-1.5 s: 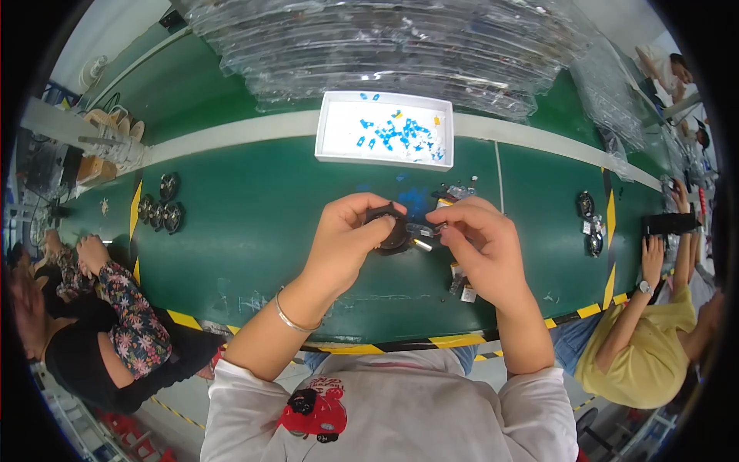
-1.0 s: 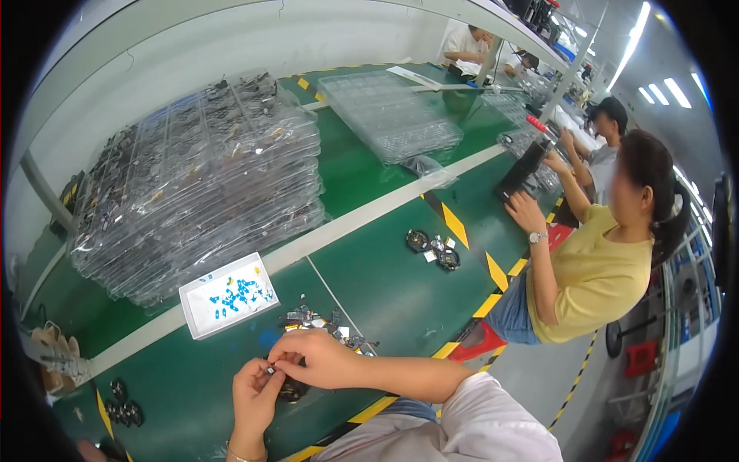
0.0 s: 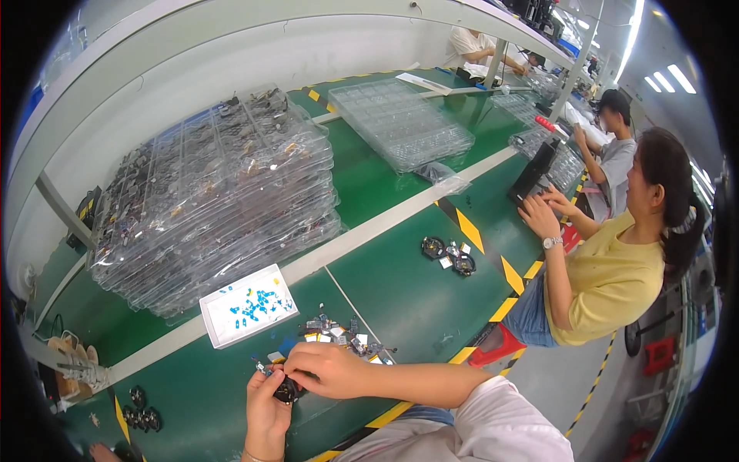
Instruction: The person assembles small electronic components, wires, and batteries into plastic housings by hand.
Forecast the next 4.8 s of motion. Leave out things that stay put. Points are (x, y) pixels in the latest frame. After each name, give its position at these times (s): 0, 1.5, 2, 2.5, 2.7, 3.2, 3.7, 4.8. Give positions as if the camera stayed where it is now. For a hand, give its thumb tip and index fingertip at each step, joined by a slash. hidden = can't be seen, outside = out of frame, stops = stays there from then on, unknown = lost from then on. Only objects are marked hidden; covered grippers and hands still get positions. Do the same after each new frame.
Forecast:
black round housing with wired board and battery: (286, 388) (286, 394) (325, 372) (335, 370) (337, 370) (330, 372) (315, 373) hidden
left hand: (276, 369)/(279, 365) (278, 375)/(283, 377) (290, 377)/(288, 356) (293, 378)/(288, 362) (295, 380)/(288, 361) (285, 369)/(285, 360) (280, 366)/(279, 365) (142, 402)/(129, 390)
right hand: (294, 376)/(290, 370) (293, 384)/(289, 376) (304, 367)/(298, 362) (303, 367)/(295, 364) (302, 366)/(296, 364) (306, 366)/(301, 366) (315, 355)/(311, 354) (465, 249)/(471, 236)

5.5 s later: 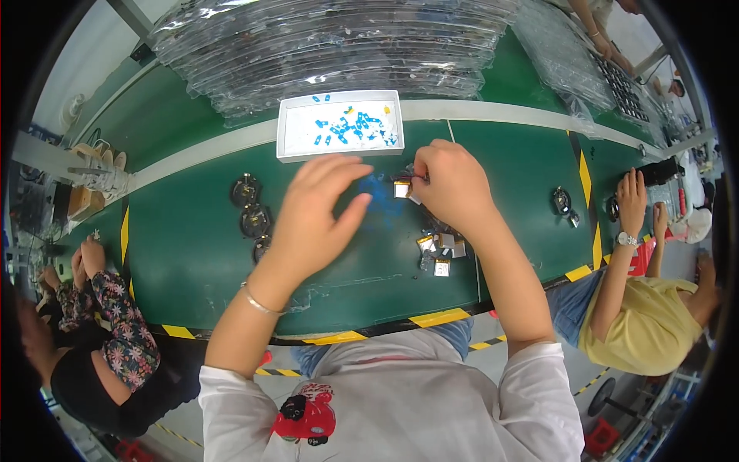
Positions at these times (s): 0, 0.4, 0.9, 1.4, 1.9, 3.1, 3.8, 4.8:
black round plastic housing: hidden hidden hidden (297, 212) (297, 212) (297, 212) (297, 212) (322, 222)
small circuit board with wired battery: (403, 187) (370, 201) (359, 204) (379, 201) (359, 211) (355, 222) (364, 216) (395, 206)
left hand: (358, 200)/(361, 170) (363, 197)/(366, 184) (343, 190)/(346, 180) (372, 214)/(373, 197) (351, 218)/(360, 220) (356, 227)/(356, 222) (357, 207)/(373, 202) (319, 224)/(308, 206)
right hand: (416, 179)/(422, 170) (389, 194)/(379, 188) (388, 242)/(374, 225) (393, 202)/(392, 195) (369, 217)/(373, 209) (373, 218)/(377, 215) (393, 191)/(390, 175) (385, 207)/(392, 202)

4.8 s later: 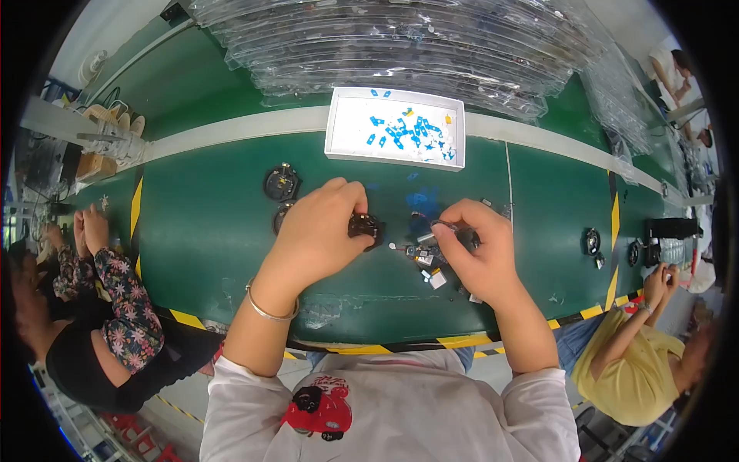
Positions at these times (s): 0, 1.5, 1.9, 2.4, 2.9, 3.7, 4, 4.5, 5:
black round plastic housing: (364, 229) (414, 228) (402, 228) (401, 231) (405, 246) (399, 251) (396, 249) (400, 250) (416, 241)
small circuit board with wired battery: (448, 229) (447, 234) (440, 232) (434, 235) (431, 236) (405, 207) (400, 205) (403, 207) (433, 201)
left hand: (360, 230)/(352, 210) (416, 235)/(430, 209) (411, 221)/(418, 209) (404, 219)/(415, 208) (427, 245)/(419, 239) (420, 223)/(425, 221) (419, 222)/(422, 222) (417, 219)/(424, 216) (417, 237)/(423, 217)
right hand: (438, 229)/(445, 224) (438, 234)/(448, 231) (435, 237)/(445, 231) (444, 248)/(444, 235) (452, 230)/(440, 214) (440, 237)/(440, 232) (464, 213)/(459, 206) (437, 237)/(437, 224) (440, 236)/(442, 227)

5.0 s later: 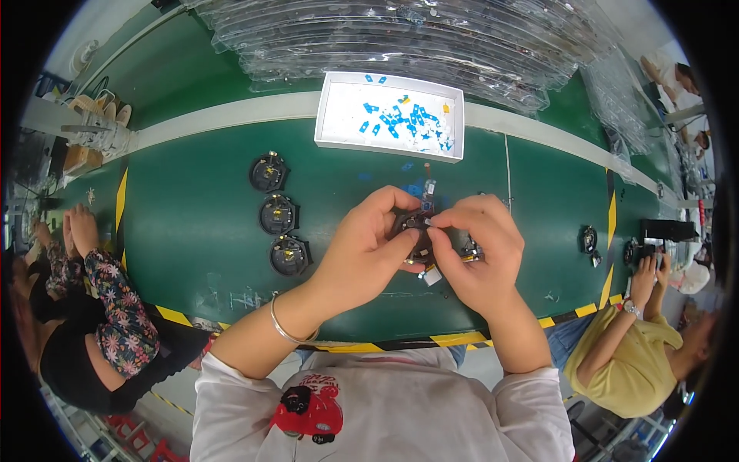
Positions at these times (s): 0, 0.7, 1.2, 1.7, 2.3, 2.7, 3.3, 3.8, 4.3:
black round plastic housing: (413, 237) (416, 234) (411, 230) (410, 226) (530, 193) (550, 211) (573, 233) stops
small circuit board with wired battery: (428, 194) (434, 201) (420, 189) (414, 191) hidden hidden (582, 217) stops
small circuit board with wired battery: hidden hidden hidden hidden hidden (396, 255) (403, 227) (416, 219) (432, 232)
left hand: (413, 232)/(420, 211) (420, 239)/(426, 217) (412, 222)/(421, 206) (414, 219)/(420, 211) (404, 243)/(412, 224) (394, 262)/(407, 244) (400, 203)/(402, 202) (396, 200)/(397, 202) (422, 230)/(419, 221)
right hand: (438, 232)/(441, 223) (439, 232)/(441, 223) (440, 225)/(437, 214) (454, 219)/(447, 201) (529, 168)/(524, 171) (569, 180)/(573, 177) (421, 236)/(413, 212) (439, 232)/(438, 217) (442, 233)/(445, 223)

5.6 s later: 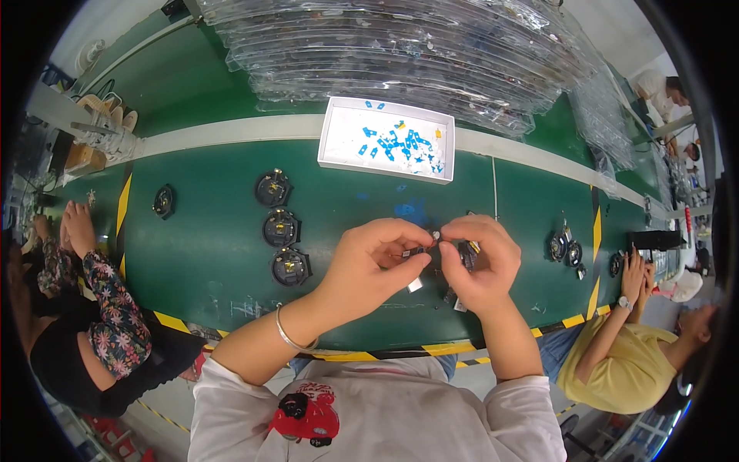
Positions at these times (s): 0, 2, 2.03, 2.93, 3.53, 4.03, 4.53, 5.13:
black round plastic housing: (274, 189) (277, 185) (280, 182) (409, 242) (408, 246) (405, 248) (387, 236) (393, 240)
small circuit board with wired battery: (425, 245) (447, 229) (447, 230) (445, 260) (440, 268) (428, 271) (430, 241) (433, 241)
left hand: (425, 262)/(429, 244) (279, 193)/(281, 173) (284, 191)/(284, 173) (409, 250)/(422, 216) (409, 252)/(422, 222) (408, 256)/(422, 226) (397, 226)/(405, 223) (398, 230)/(410, 220)
right hand: (448, 239)/(449, 233) (436, 231)/(437, 219) (435, 231)/(436, 220) (433, 244)/(440, 238) (432, 249)/(440, 242) (432, 251)/(431, 239) (422, 249)/(426, 227) (446, 219)/(432, 212)

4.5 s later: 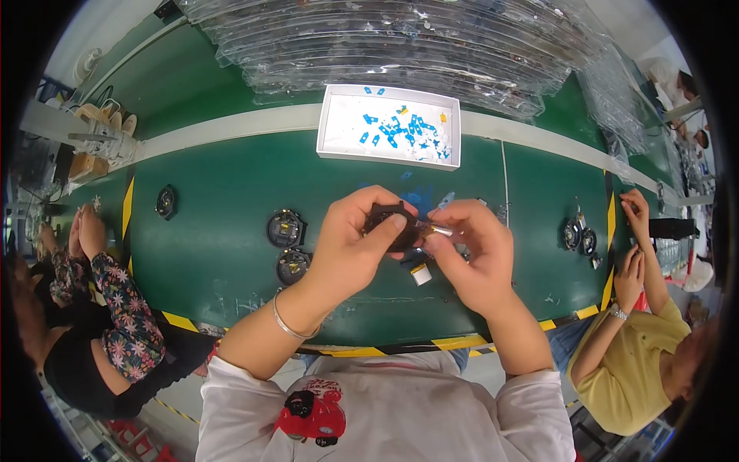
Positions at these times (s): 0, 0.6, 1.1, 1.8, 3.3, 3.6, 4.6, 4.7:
black round plastic housing: (393, 228) (398, 232) (414, 255) (390, 247) (389, 248) (397, 251) (418, 235) (419, 235)
small circuit board with wired battery: (438, 232) (441, 232) (429, 223) (416, 213) (393, 203) (398, 204) (429, 197) (431, 197)
left hand: (403, 217)/(411, 214) (403, 221)/(417, 211) (430, 256)/(437, 237) (413, 232)/(417, 234) (408, 214)/(409, 217) (410, 223)/(418, 216) (415, 240)/(423, 205) (417, 242)/(425, 207)
right hand: (430, 240)/(433, 217) (454, 209)/(439, 202) (464, 209)/(449, 204) (448, 233)/(445, 219) (448, 223)/(446, 210) (432, 235)/(436, 227) (438, 233)/(442, 222) (440, 232)/(442, 222)

